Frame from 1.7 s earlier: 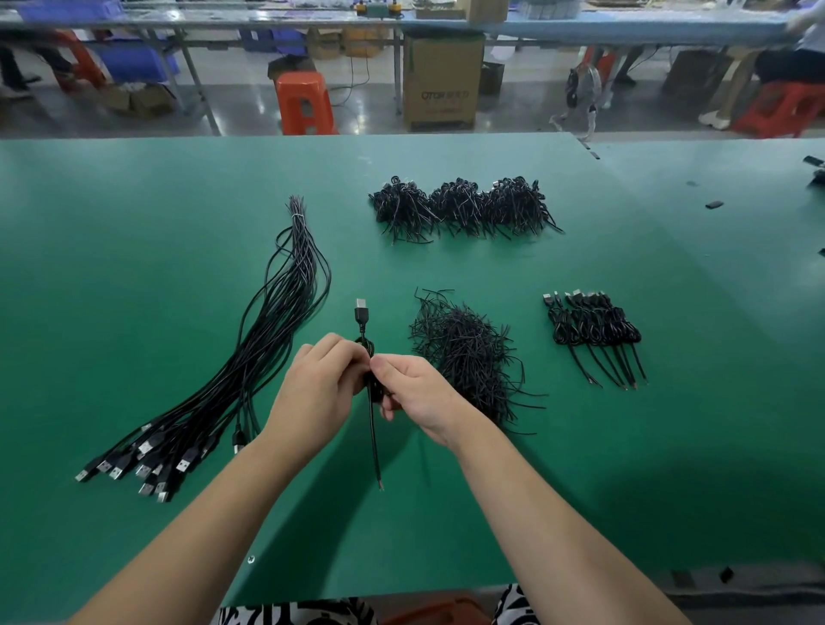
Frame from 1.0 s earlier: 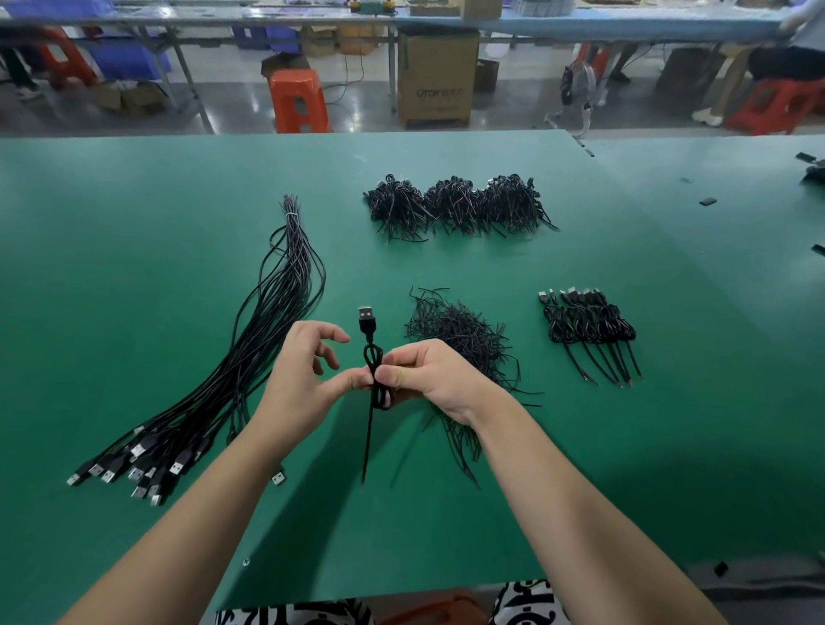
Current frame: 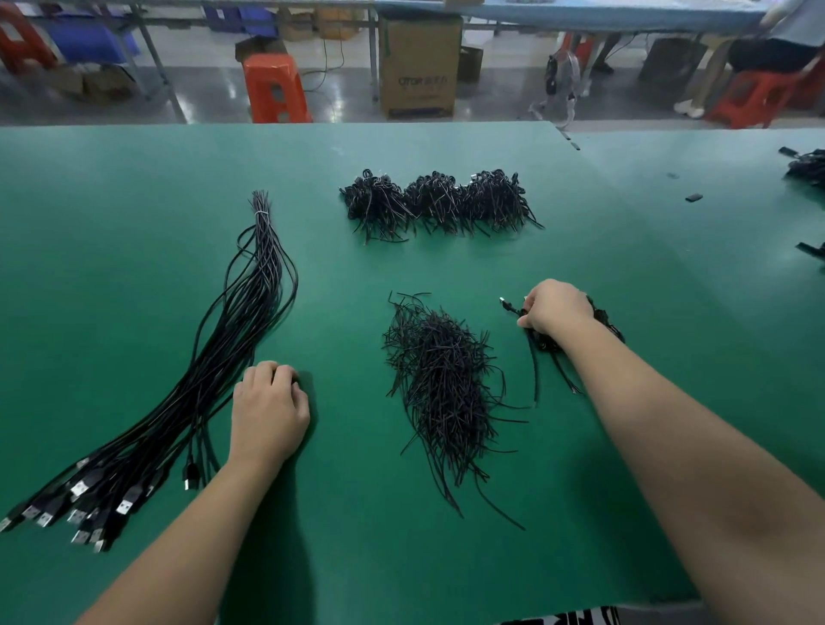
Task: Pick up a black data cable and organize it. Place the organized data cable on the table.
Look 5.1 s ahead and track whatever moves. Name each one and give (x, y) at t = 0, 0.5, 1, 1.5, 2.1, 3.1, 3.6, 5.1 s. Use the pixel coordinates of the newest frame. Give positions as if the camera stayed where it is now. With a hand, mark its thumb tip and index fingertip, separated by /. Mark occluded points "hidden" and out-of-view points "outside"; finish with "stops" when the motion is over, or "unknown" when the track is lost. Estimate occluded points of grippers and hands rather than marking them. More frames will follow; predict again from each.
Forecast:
black USB cable: hidden hidden hidden hidden (221, 353) (281, 349) (299, 339) (301, 394)
left hand: (290, 393)/(287, 387) (289, 390)/(287, 385) (289, 392)/(288, 385) (286, 395)/(282, 389) (219, 376)/(217, 364) (280, 377)/(293, 365) (316, 360)/(326, 351) (265, 314)/(278, 325)
right hand: (519, 320)/(531, 314) (536, 331)/(536, 330) (522, 321)/(540, 313) (364, 356)/(346, 352) (336, 412)/(329, 390) (335, 409)/(330, 374) (325, 383)/(324, 339) (318, 350)/(293, 375)

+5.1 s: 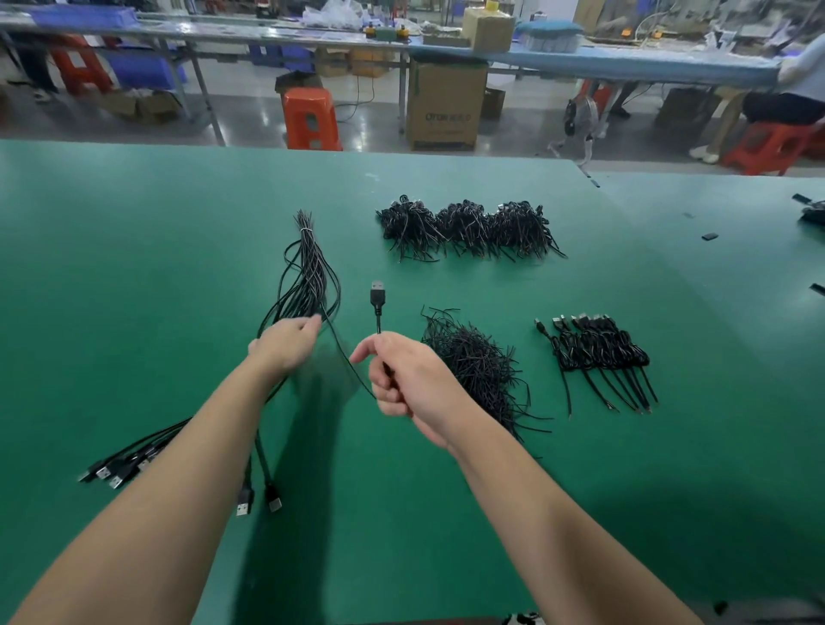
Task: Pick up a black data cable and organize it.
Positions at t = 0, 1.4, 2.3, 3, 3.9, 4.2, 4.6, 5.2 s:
black USB cable: (361, 381) (387, 427) (419, 442) (389, 398) (356, 383) (370, 369) (341, 339) (375, 358)
left hand: (318, 316)/(324, 328) (326, 288)/(367, 297) (359, 329)/(397, 330) (372, 396)/(370, 437) (363, 360)/(376, 402) (364, 370)/(362, 400) (325, 297)/(362, 298) (378, 375)/(385, 400)
right hand: (377, 344)/(356, 364) (368, 385)/(365, 425) (366, 356)/(373, 387) (377, 368)/(384, 388) (371, 371)/(379, 397) (379, 355)/(381, 379) (367, 358)/(367, 384) (397, 319)/(402, 349)

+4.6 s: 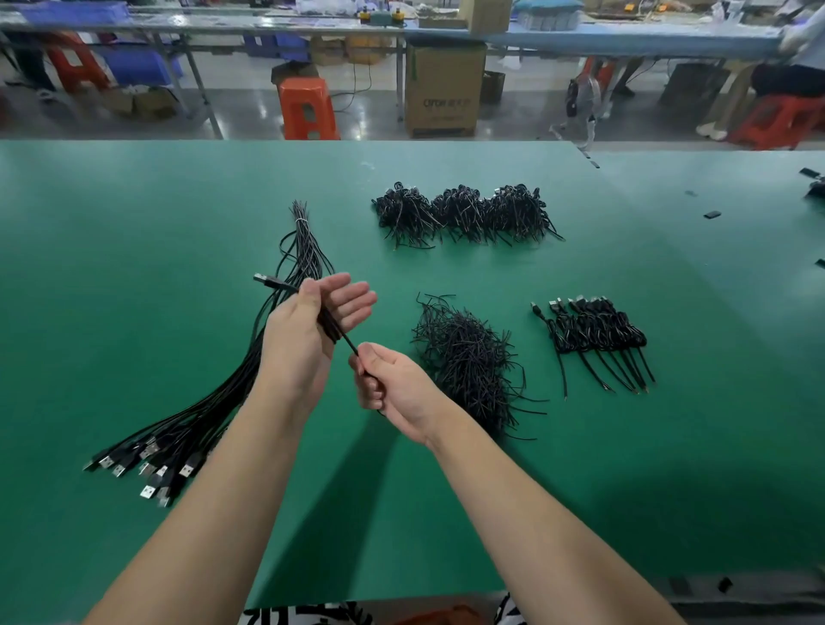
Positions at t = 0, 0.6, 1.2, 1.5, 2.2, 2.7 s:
black USB cable: (330, 325) (364, 343) (338, 321) (338, 332) (348, 375) (379, 366)
left hand: (312, 284)/(349, 284) (367, 360)/(375, 384) (327, 279)/(363, 285) (342, 287)/(367, 297) (371, 344)/(382, 379) (372, 349)/(378, 383)
right hand: (357, 343)/(357, 369) (386, 304)/(390, 333) (361, 340)/(367, 370) (362, 357)/(348, 353) (336, 398)/(352, 383) (366, 388)/(383, 381)

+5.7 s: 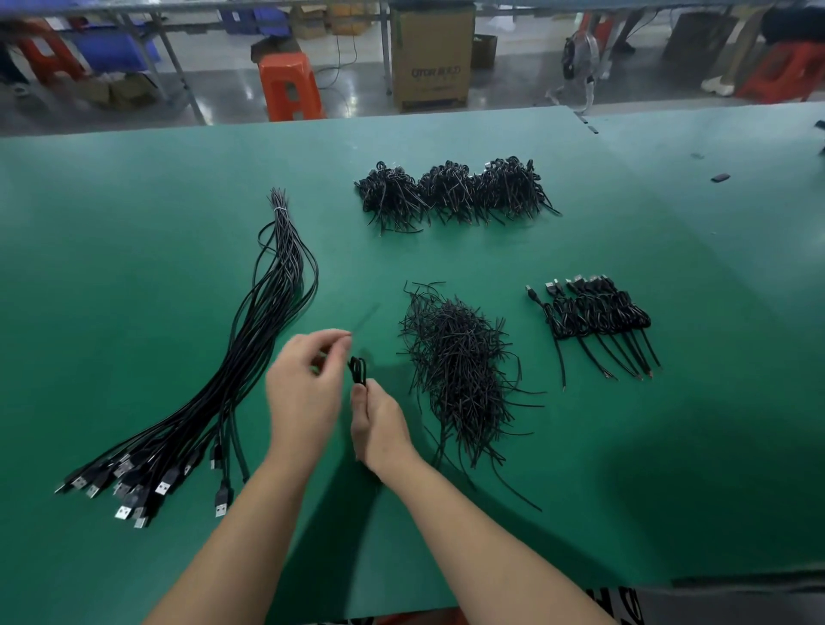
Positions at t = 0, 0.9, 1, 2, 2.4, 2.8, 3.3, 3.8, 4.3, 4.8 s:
black USB cable: (358, 375) (341, 383) (341, 384) (336, 403) (330, 408) (337, 409) (335, 414) (337, 411) (334, 376) (337, 371)
black twist tie: (357, 327) (354, 377) (351, 380) (343, 389) (338, 396) hidden hidden hidden (316, 367) (319, 361)
left hand: (344, 341)/(350, 338) (329, 391)/(333, 387) (332, 395)/(337, 396) (335, 390)/(338, 396) (336, 402)/(335, 406) (337, 384)/(329, 405) (328, 401)/(332, 405) (318, 403)/(322, 401) (317, 376)/(318, 387) (314, 364)/(317, 367)
right hand: (358, 382)/(357, 409) (344, 391)/(342, 410) (346, 391)/(350, 414) (337, 401)/(345, 427) (333, 406)/(349, 434) (331, 406)/(342, 429) (327, 410)/(341, 424) (331, 417)/(342, 432) (336, 390)/(327, 372) (338, 355)/(339, 389)

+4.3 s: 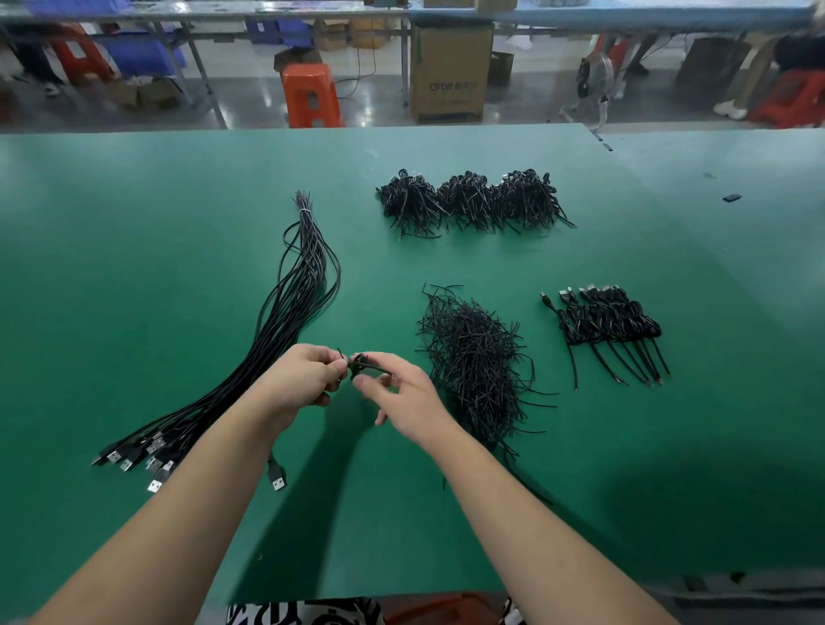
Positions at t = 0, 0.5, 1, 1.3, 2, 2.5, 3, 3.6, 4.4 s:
black USB cable: (360, 366) (363, 362) (366, 359) (369, 350) (377, 368) (374, 358) (364, 353) (367, 378) (381, 369)
black twist tie: (343, 357) (347, 351) (351, 345) (353, 344) (362, 350) (356, 347) (349, 344) hidden hidden
left hand: (342, 366)/(344, 376) (342, 354)/(345, 356) (345, 350)/(348, 354) (349, 351)/(353, 358) (343, 354)/(351, 358) (346, 356)/(356, 359) (342, 348)/(346, 355) (340, 366)/(347, 365) (371, 361)/(341, 336)
right hand: (361, 379)/(354, 362) (364, 346)/(364, 378) (371, 359)/(351, 341) (360, 361)/(352, 341) (375, 350)/(361, 346) (370, 334)/(367, 368) (367, 364)/(351, 340) (367, 344)/(353, 380) (373, 365)/(370, 373)

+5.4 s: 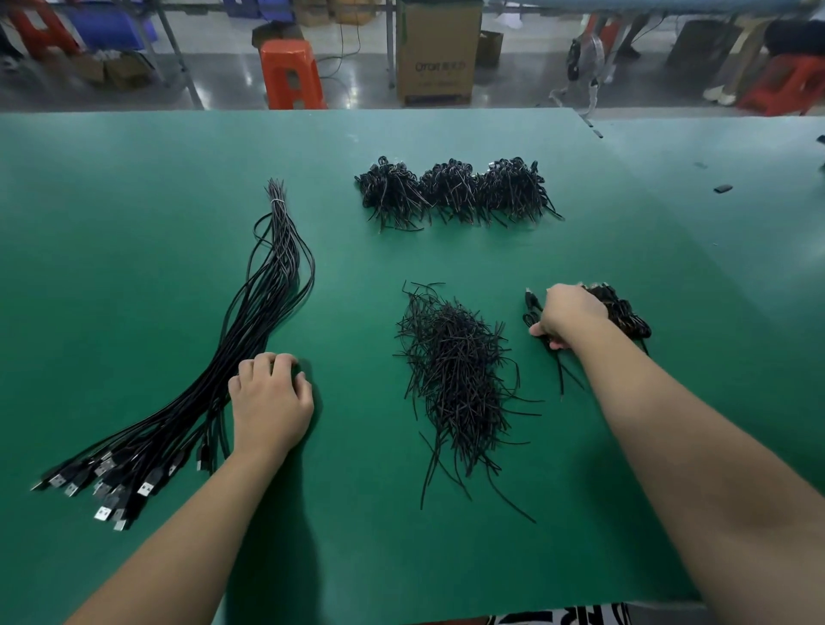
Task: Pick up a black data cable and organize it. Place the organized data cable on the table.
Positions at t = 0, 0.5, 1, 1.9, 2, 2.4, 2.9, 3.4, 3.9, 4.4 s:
black USB cable: hidden hidden hidden hidden (235, 361) (228, 367) (261, 351) (310, 351) (300, 365) (296, 424)
left hand: (296, 382)/(288, 372) (295, 382)/(287, 372) (296, 382)/(287, 371) (248, 369)/(232, 360) (241, 377)/(218, 374) (212, 395)/(212, 398) (259, 360)/(257, 353) (289, 331)/(294, 331) (263, 364)/(257, 333) (255, 350)/(257, 334)
right hand: (531, 328)/(554, 332) (552, 325)/(572, 325) (500, 272)/(497, 279) (330, 405)/(330, 386) (330, 406)/(330, 386) (327, 410)/(327, 389) (324, 412)/(327, 376) (313, 368)/(306, 365) (287, 383)/(282, 378) (283, 336)/(254, 360)

